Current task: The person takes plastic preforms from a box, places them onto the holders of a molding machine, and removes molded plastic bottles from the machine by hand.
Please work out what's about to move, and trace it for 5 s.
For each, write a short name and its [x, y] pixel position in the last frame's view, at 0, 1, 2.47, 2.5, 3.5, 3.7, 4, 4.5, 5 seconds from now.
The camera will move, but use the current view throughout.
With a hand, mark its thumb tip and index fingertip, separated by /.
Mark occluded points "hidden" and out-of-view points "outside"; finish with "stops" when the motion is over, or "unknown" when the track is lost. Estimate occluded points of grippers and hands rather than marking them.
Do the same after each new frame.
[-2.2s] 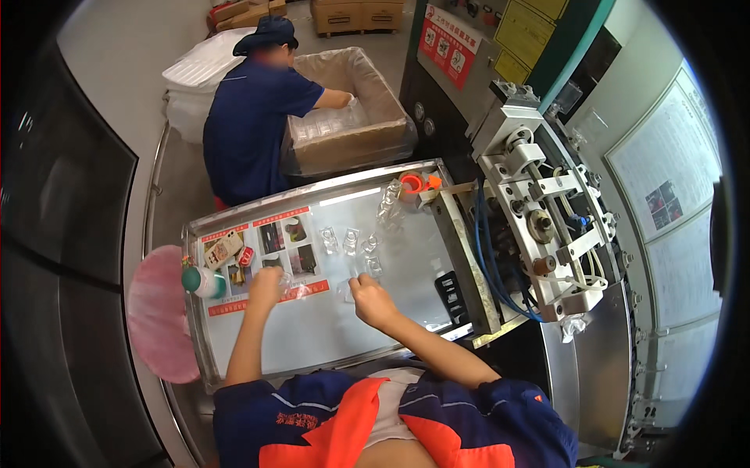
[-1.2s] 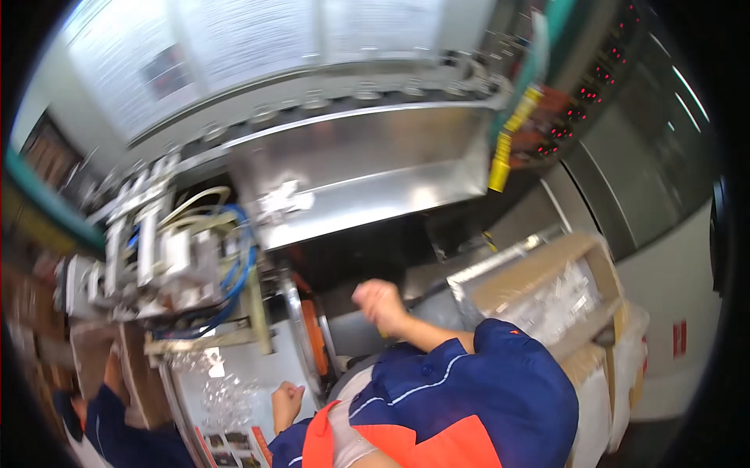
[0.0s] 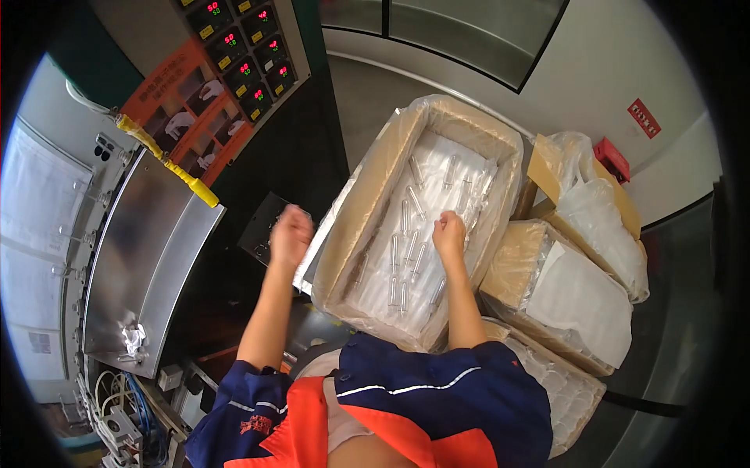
clear plastic preform: hidden [284, 201] [68, 273] [67, 271] [63, 290] stops
clear plastic preform: [446, 207] [415, 213] [72, 244] [71, 244] [68, 252] stops
clear plastic preform: hidden hidden hidden hidden hidden [372, 280] [367, 284] [310, 242] [254, 198]
clear plastic preform: hidden hidden hidden hidden hidden [420, 284] [436, 269] [432, 263] [382, 240]
left hand: [299, 217]/[299, 221] [281, 223]/[285, 220] [78, 284]/[66, 295] [79, 284]/[67, 295] [384, 313]/[388, 311] [389, 314]/[391, 312] [383, 316]/[380, 314] [384, 304]/[383, 300] [250, 210]/[254, 210]
right hand: [436, 222]/[441, 216] [418, 237]/[418, 224] [89, 249]/[81, 227] [90, 249]/[80, 226] [398, 308]/[416, 297] [412, 302]/[433, 288] [425, 290]/[445, 276] [427, 279]/[439, 268] [380, 265]/[386, 244]

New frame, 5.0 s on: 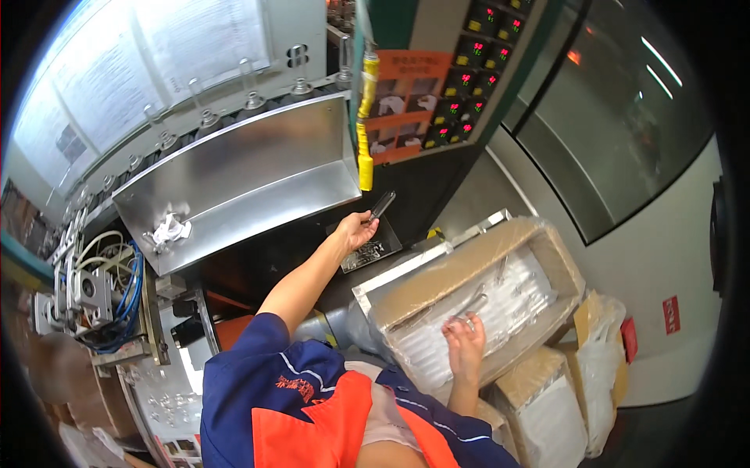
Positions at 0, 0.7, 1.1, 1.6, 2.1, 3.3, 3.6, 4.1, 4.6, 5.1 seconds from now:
clear plastic preform: [381, 207] [192, 228] [85, 182] [94, 164] [87, 173] stops
clear plastic preform: [471, 308] [363, 231] [177, 171] [139, 142] [122, 148] stops
left hand: [369, 213]/[372, 215] [207, 253]/[207, 251] [111, 181]/[95, 195] [116, 175]/[102, 183] [121, 179]/[105, 187] [204, 236]/[202, 245] [206, 233]/[204, 243] [203, 237]/[205, 247] [204, 234]/[202, 241] [205, 233]/[202, 239]
right hand: [458, 324]/[468, 312] [361, 236]/[361, 230] [176, 183]/[177, 153] [145, 159]/[144, 137] [236, 266]/[249, 236] [210, 185]/[208, 147] [227, 179]/[208, 154] [160, 236]/[162, 243] [166, 278]/[167, 288] [188, 324]/[183, 336]

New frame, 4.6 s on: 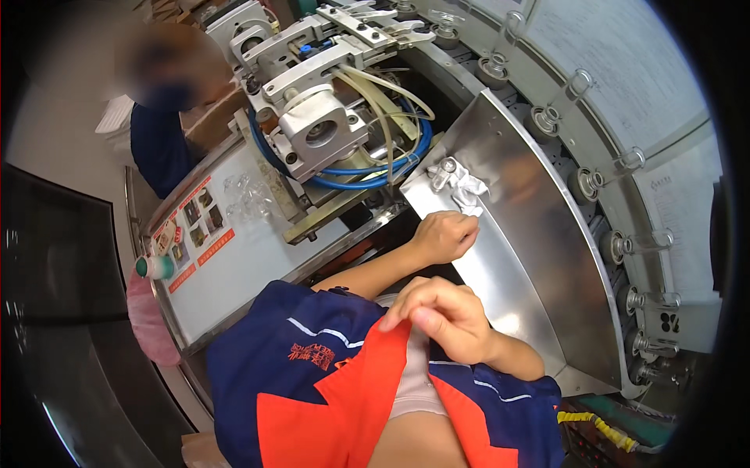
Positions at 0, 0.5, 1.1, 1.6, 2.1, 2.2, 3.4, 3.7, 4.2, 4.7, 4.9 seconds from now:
clear molded plastic bottle: outside outside outside outside outside outside [508, 36] [538, 4] [174, 123] [198, 218] [205, 189]
clear molded plastic bottle: outside outside outside outside outside outside [568, 94] [572, 95] [348, 142] [218, 210] [211, 181]
left hand: [474, 230]/[466, 232] [476, 233]/[467, 232] [474, 232]/[466, 231] [476, 234]/[460, 238] [479, 235]/[465, 235] [477, 234]/[462, 236] [497, 71]/[463, 28] [522, 56]/[476, 16] [205, 179]/[176, 171] [202, 220]/[199, 213] [209, 203]/[209, 196]
right hand: [415, 314]/[401, 319] [365, 356]/[346, 352] [411, 389]/[386, 385] [392, 317]/[387, 314] [376, 278]/[368, 268] [375, 278]/[369, 267] [549, 127]/[593, 117] [554, 122]/[598, 115] [352, 175]/[363, 116] [232, 223]/[229, 210] [219, 185]/[215, 177]

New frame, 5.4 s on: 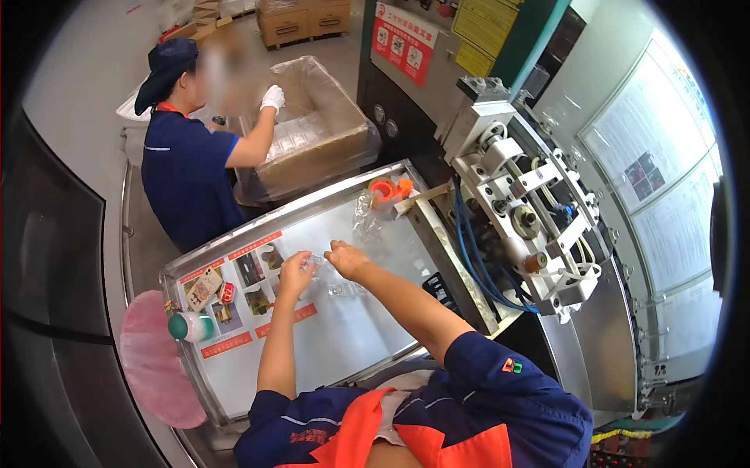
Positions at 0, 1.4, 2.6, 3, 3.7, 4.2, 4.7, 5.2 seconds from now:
clear plastic preform: hidden [603, 181] [566, 308] hidden hidden hidden hidden hidden
clear plastic preform: hidden hidden hidden hidden hidden outside outside [555, 429]
left hand: [314, 266]/[311, 256] [312, 266]/[322, 265] [433, 349]/[431, 347] [426, 361]/[427, 358] [478, 461]/[478, 458] outside outside [550, 423]/[546, 429]
right hand: [335, 259]/[331, 257] [589, 197]/[603, 193] [545, 311]/[560, 308] [535, 352]/[533, 353] outside outside outside outside

